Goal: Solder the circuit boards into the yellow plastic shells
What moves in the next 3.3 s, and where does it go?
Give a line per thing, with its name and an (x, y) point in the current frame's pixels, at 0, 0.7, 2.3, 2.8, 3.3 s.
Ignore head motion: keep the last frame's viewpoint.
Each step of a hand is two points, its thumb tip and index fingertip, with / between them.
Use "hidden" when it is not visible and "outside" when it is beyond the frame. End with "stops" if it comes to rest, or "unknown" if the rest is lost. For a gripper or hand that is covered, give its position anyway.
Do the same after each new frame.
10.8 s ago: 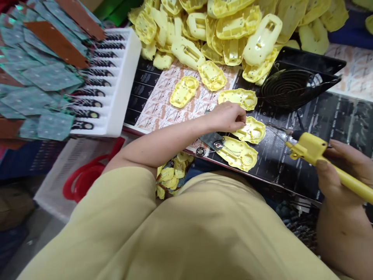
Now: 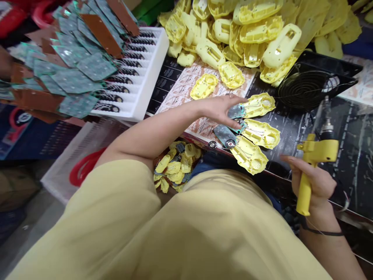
yellow soldering gun: (316, 152) (294, 128) (328, 141) (290, 129) (303, 129)
yellow plastic shell: (204, 86) (204, 86) (205, 78) (242, 127) (255, 147)
yellow plastic shell: (231, 75) (231, 75) (231, 74) (264, 130) (268, 125)
left hand: (237, 129)/(248, 102) (228, 141)/(247, 127) (231, 83)/(231, 69) (246, 144)/(256, 122) (246, 158)/(268, 145)
right hand: (276, 162)/(279, 157) (265, 148)/(272, 138) (289, 152)/(295, 153) (257, 150)/(266, 139) (277, 147)/(276, 141)

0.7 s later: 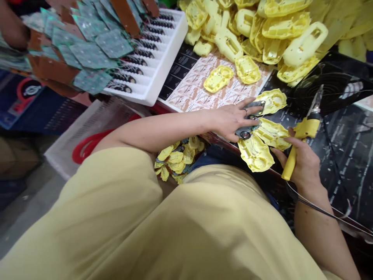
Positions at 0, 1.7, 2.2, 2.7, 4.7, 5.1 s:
yellow soldering gun: (305, 131) (340, 147) (302, 131) (315, 132) (328, 135) (324, 127)
yellow plastic shell: (218, 79) (220, 71) (252, 125) (263, 146) (267, 143) (267, 143)
yellow plastic shell: (248, 69) (247, 70) (275, 129) (279, 125) (273, 118) (273, 118)
green and brown circuit board: hidden hidden hidden hidden (197, 58) (273, 132)
left hand: (235, 137)/(256, 126) (245, 79)/(247, 65) (254, 142)/(266, 121) (251, 156)/(275, 145) (206, 41)/(196, 55) (282, 126)/(272, 123)
right hand: (272, 148)/(281, 139) (296, 154)/(303, 156) (264, 149)/(275, 138) (285, 148)/(285, 142) (276, 149)/(294, 147) (276, 139)/(297, 140)

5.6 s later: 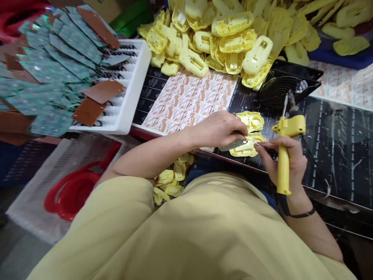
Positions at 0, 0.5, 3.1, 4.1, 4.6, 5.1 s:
yellow soldering gun: (288, 128) (297, 125) hidden hidden (291, 143) (296, 140)
green and brown circuit board: (233, 143) (225, 164) (216, 113) (216, 115) hidden hidden
left hand: (243, 136)/(246, 138) (239, 161)/(243, 154) (240, 123)/(242, 125) (241, 124)/(242, 126) (242, 122)/(242, 125) (242, 120)/(242, 122)

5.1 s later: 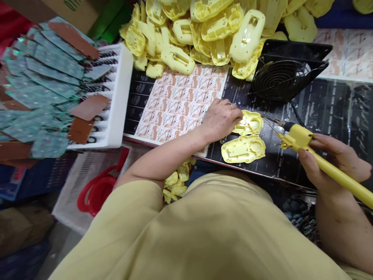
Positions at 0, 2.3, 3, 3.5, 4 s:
yellow soldering gun: (300, 138) hidden hidden (286, 133) (300, 137)
green and brown circuit board: (89, 107) (89, 107) (15, 75) (241, 146) (254, 143)

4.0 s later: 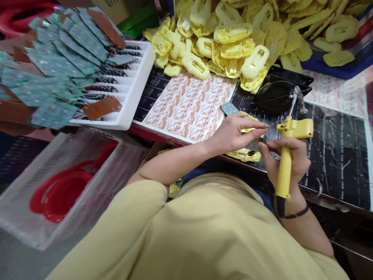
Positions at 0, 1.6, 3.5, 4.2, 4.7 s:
yellow soldering gun: (294, 129) (286, 168) (279, 168) (293, 168) hidden
green and brown circuit board: (256, 138) (217, 124) stops
left hand: (269, 135)/(268, 132) (240, 137)/(242, 140) (242, 138)/(242, 141) stops
right hand: (257, 143)/(270, 142) (279, 178)/(289, 169) (271, 177)/(281, 177) (281, 178)/(294, 179) unknown

